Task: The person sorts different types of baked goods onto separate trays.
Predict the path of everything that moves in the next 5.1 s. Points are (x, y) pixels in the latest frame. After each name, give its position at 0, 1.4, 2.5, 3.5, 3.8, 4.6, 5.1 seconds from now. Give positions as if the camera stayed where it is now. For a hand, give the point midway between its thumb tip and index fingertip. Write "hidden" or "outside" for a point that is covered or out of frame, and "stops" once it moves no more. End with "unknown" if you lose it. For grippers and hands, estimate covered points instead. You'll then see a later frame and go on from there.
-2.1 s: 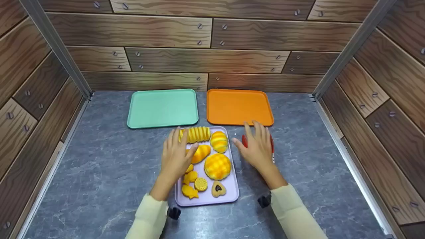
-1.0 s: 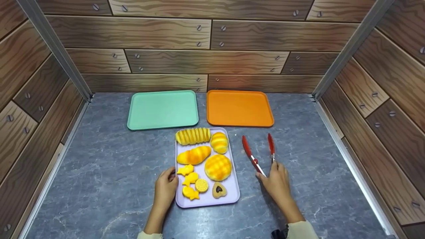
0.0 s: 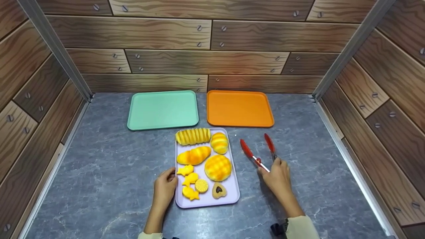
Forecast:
red-tipped metal tongs: (263, 157) (235, 153) (243, 145) (273, 126) (274, 126) (273, 128) (252, 134)
small striped bun: (219, 143) (219, 142) (227, 134) (263, 116) stops
right hand: (273, 165) (249, 161) (256, 155) (282, 137) (282, 137) (282, 138) (265, 142)

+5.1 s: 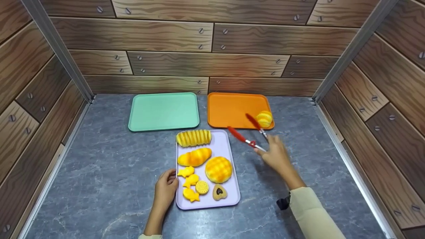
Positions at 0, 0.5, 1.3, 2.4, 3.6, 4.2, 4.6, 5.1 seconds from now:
red-tipped metal tongs: (253, 136) (233, 143) (227, 141) (221, 140) (230, 141) (246, 131) (248, 124) (248, 122)
long ridged bread: (194, 138) (194, 138) (194, 138) (194, 138) (203, 135) (223, 117) (230, 110) (232, 107)
right hand: (266, 145) (249, 149) (242, 145) (236, 145) (244, 146) (257, 140) (259, 136) (257, 134)

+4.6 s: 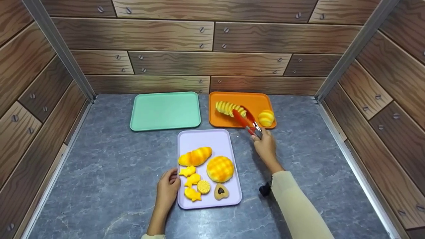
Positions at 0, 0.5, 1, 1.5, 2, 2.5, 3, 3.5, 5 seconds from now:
red-tipped metal tongs: (250, 123) (250, 121) (249, 119) (249, 120) (251, 120) (247, 130) (249, 155) (245, 172) (243, 165)
round checkered bun: (220, 169) (220, 169) (220, 169) (220, 169) (220, 169) (220, 169) (220, 169) (220, 169) (222, 160)
right hand: (261, 135) (259, 133) (257, 131) (258, 130) (259, 132) (259, 141) (263, 160) (260, 175) (260, 170)

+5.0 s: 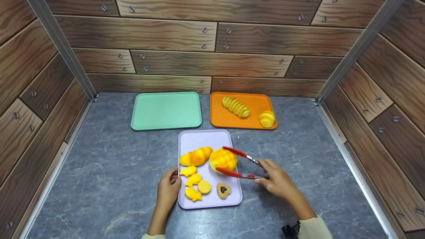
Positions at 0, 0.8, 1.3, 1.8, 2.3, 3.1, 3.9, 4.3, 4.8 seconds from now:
red-tipped metal tongs: (244, 166) (253, 140) (252, 133) (253, 127) (254, 125) (250, 131) (234, 154) (228, 157) (223, 159)
round checkered bun: (223, 161) (238, 133) (239, 124) (242, 119) (245, 116) stops
right hand: (261, 171) (268, 149) (266, 141) (266, 135) (264, 136) (261, 142) (249, 159) (243, 161) (239, 162)

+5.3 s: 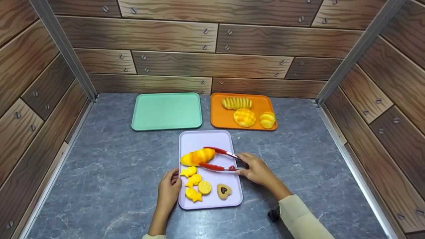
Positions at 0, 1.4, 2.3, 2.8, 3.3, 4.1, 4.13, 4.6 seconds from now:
red-tipped metal tongs: (224, 161) (249, 142) (246, 133) (245, 131) (247, 134) (236, 172) (236, 173) (234, 187)
orange croissant: (198, 157) (229, 126) (230, 118) stops
right hand: (241, 164) (260, 150) (258, 141) (257, 141) (259, 145) (252, 177) (252, 178) (250, 189)

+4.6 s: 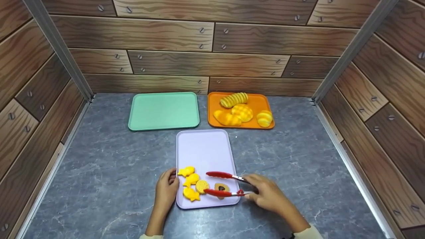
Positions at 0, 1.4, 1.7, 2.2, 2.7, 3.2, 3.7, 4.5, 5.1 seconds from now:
red-tipped metal tongs: (232, 186) (229, 169) (224, 157) (218, 140) (212, 131) (205, 128) (205, 129) (213, 161) (218, 177)
round yellow cookie: (202, 187) (205, 164) (202, 149) (199, 130) (195, 121) (190, 118) stops
right hand: (248, 187) (246, 173) (242, 162) (234, 147) (226, 137) (218, 135) (219, 136) (230, 165) (236, 178)

